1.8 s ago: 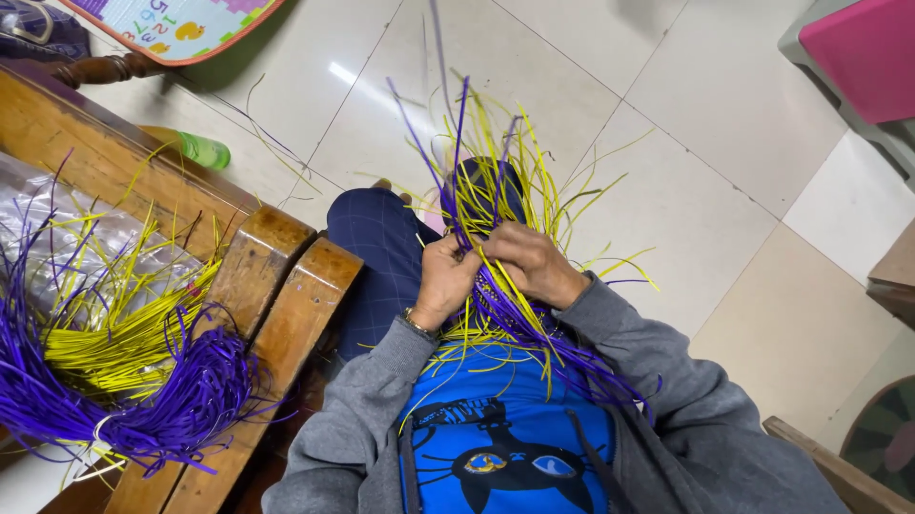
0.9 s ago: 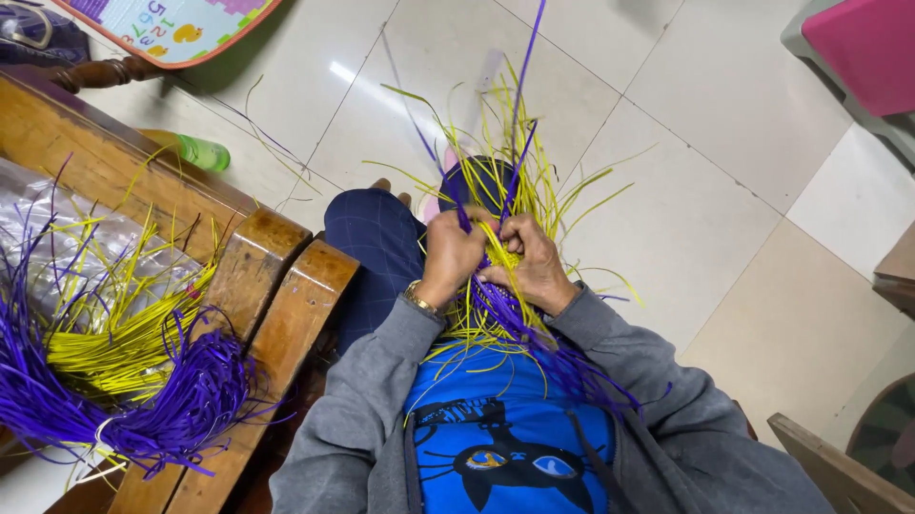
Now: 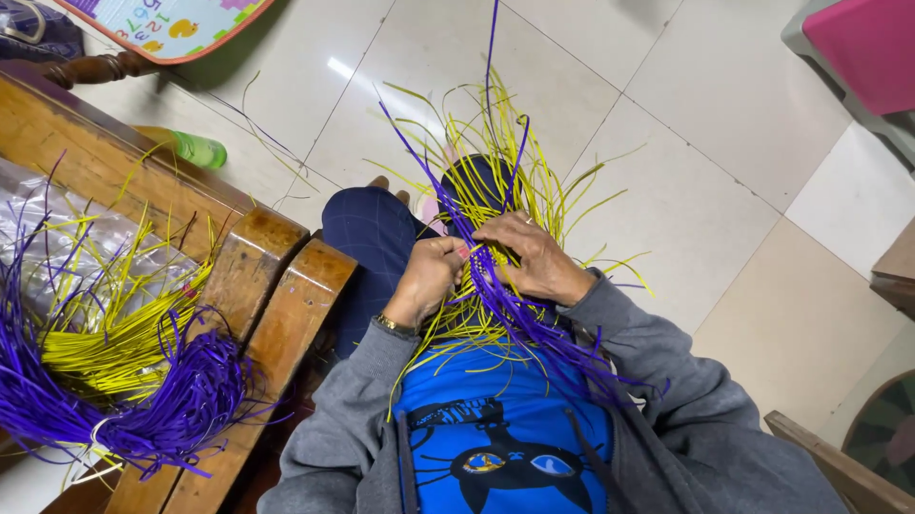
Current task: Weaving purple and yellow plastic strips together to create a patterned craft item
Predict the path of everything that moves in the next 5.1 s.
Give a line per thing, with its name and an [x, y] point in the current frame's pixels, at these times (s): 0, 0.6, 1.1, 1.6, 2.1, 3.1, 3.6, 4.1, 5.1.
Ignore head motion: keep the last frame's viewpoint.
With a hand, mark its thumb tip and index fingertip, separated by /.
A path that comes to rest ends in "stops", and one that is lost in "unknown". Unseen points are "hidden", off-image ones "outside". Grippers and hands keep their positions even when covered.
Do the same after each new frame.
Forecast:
purple and yellow woven piece: [488, 271] [487, 277] [492, 275] [497, 279] [494, 276] [498, 281] [501, 284] [491, 280] [488, 264]
left hand: [465, 252]/[475, 253] [467, 255]/[479, 254] [478, 250]/[482, 248] [480, 250]/[485, 247] [481, 247]/[488, 248] [487, 247]/[494, 250] [478, 244]/[489, 252] [482, 246]/[479, 263] [410, 177]/[417, 187]
right hand: [499, 255]/[475, 233] [489, 252]/[476, 251] [483, 238]/[487, 238] [487, 250]/[477, 232] [489, 257]/[485, 238] [497, 249]/[498, 250] [508, 258]/[499, 260] [475, 312]/[487, 290] [473, 324]/[472, 282]

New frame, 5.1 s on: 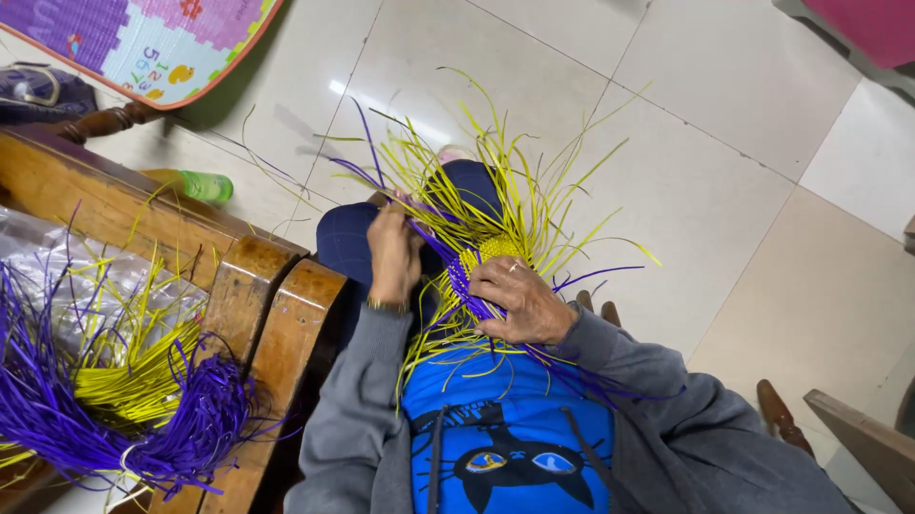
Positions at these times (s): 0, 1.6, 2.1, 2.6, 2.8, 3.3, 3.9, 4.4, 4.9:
purple and yellow woven piece: [478, 268] [488, 238] [472, 250] [482, 261] [487, 260] [468, 247] stops
single purple plastic strip: hidden hidden hidden [244, 362] [249, 354] [375, 263] [358, 335] [492, 307] [469, 317]
left hand: [398, 194]/[406, 203] [445, 239]/[448, 241] [436, 236]/[420, 204] [416, 232]/[398, 222] [421, 225]/[406, 222] [417, 281]/[400, 261] [484, 319]/[487, 331] [449, 375]/[458, 391] [466, 320]/[469, 335]

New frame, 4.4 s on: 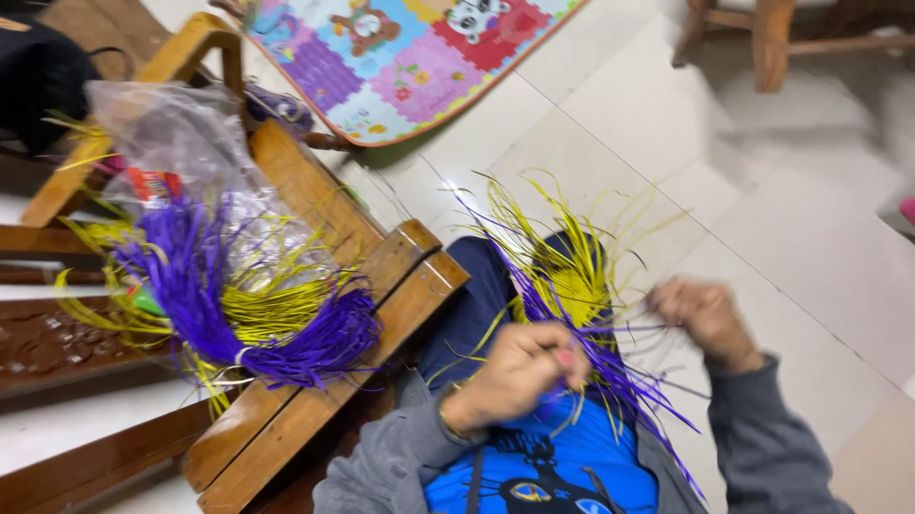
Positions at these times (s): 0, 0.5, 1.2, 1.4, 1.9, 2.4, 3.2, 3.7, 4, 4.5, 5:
purple and yellow woven piece: [569, 303] [569, 303] [569, 303] [569, 303] [569, 303] [569, 303] [549, 296] [566, 308] [569, 314] [560, 314] [565, 322]
single purple plastic strip: [608, 334] [589, 331] [606, 283] [620, 278] [577, 259] [581, 270] [561, 264] [611, 284] [648, 281] [639, 281] [664, 316]
left hand: [572, 362]/[578, 375] [582, 337]/[584, 348] [568, 345]/[569, 357] [538, 351]/[539, 361] [581, 268]/[583, 272] [521, 247]/[534, 263] [525, 281]/[520, 279] [549, 289]/[546, 289] [556, 289]/[555, 289] [561, 287]/[561, 293] [559, 296]/[558, 304]
right hand: [661, 311]/[653, 307] [598, 325]/[592, 310] [681, 217]/[671, 219] [745, 201]/[740, 197] [634, 241]/[630, 242] [623, 274]/[618, 277] [541, 314]/[553, 304] [559, 329]/[562, 332] [591, 285]/[587, 288] [563, 291]/[561, 290] [566, 297]/[566, 286]

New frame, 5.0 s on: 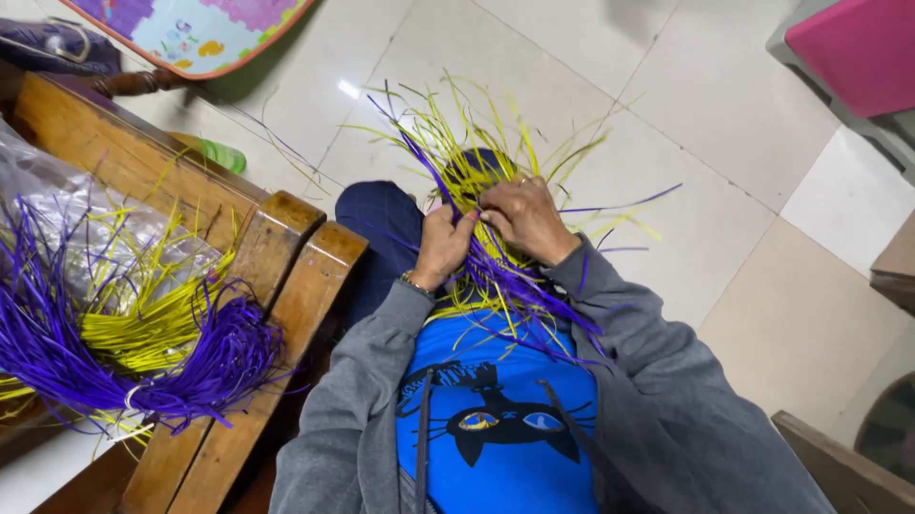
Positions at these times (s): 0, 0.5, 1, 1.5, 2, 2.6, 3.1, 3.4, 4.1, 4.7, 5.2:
single purple plastic strip: [586, 210] hidden hidden hidden hidden [544, 194] hidden hidden hidden hidden hidden
left hand: [474, 213]/[476, 222] [474, 205]/[476, 217] [472, 205]/[475, 206] [467, 201]/[465, 209] [470, 208]/[470, 215] [473, 203]/[475, 215] [466, 204]/[465, 212] [468, 195]/[473, 194] [451, 210]/[458, 212] [484, 204]/[480, 214] [479, 213]/[482, 217]
right hand: [481, 214]/[479, 202] [486, 223]/[492, 235] [482, 230]/[487, 232] [474, 239]/[457, 224] [491, 227]/[489, 228] [599, 182]/[598, 178] [489, 212]/[484, 211] [493, 219]/[491, 219] stops

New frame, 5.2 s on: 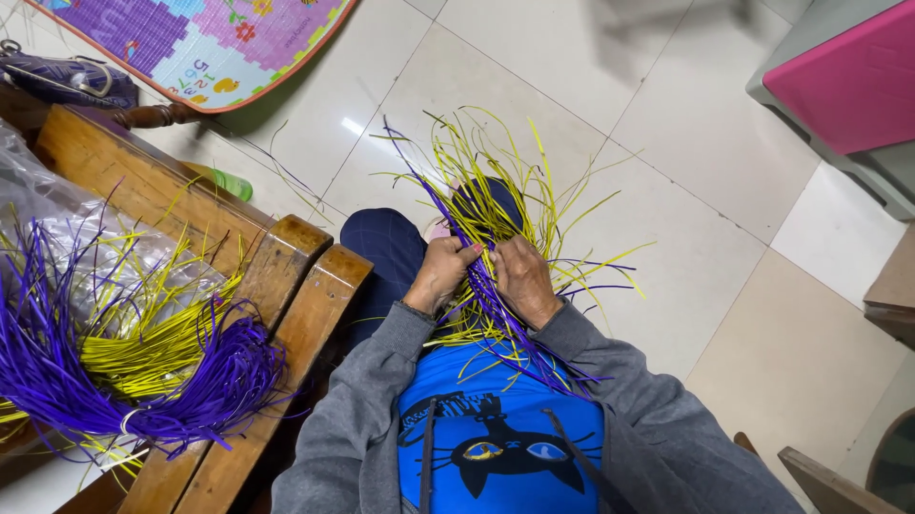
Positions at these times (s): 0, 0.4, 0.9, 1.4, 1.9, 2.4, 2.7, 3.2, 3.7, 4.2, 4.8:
left hand: [479, 247]/[482, 251] [480, 246]/[483, 251] [479, 246]/[480, 250] [477, 254]/[480, 253] [479, 249]/[486, 251] [479, 254]/[482, 258] [482, 253]/[486, 257] [479, 252]/[482, 263] [480, 262]/[482, 259] [458, 242]/[458, 247] [475, 252]/[484, 264]
right hand: [493, 252]/[497, 254] [489, 253]/[493, 254] [492, 250]/[494, 251] [490, 249]/[480, 239] [493, 263]/[493, 256] [493, 245]/[486, 253] [503, 254]/[504, 251] [494, 276]/[493, 276] [498, 273]/[484, 287] [498, 269]/[492, 269] [500, 260]/[490, 248]

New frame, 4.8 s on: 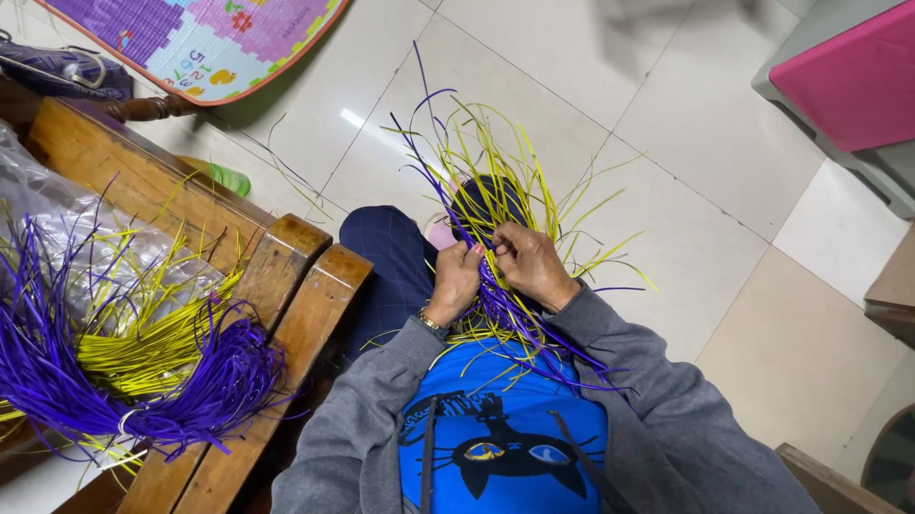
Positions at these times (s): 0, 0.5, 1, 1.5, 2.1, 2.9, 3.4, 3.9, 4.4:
left hand: [479, 248]/[487, 260] [470, 244]/[472, 262] [477, 255]/[482, 264] [478, 261]/[480, 269] [485, 257]/[483, 265] [474, 247]/[468, 266] [468, 264]/[477, 264] [472, 269]/[482, 270] [472, 262]/[479, 262]
right hand: [504, 256]/[494, 245] [482, 269]/[480, 255] [473, 247]/[472, 246] [490, 260]/[479, 255] [486, 249]/[479, 247] [494, 289]/[492, 258] [490, 268]/[481, 247] [478, 266]/[466, 254] [475, 252]/[467, 247]

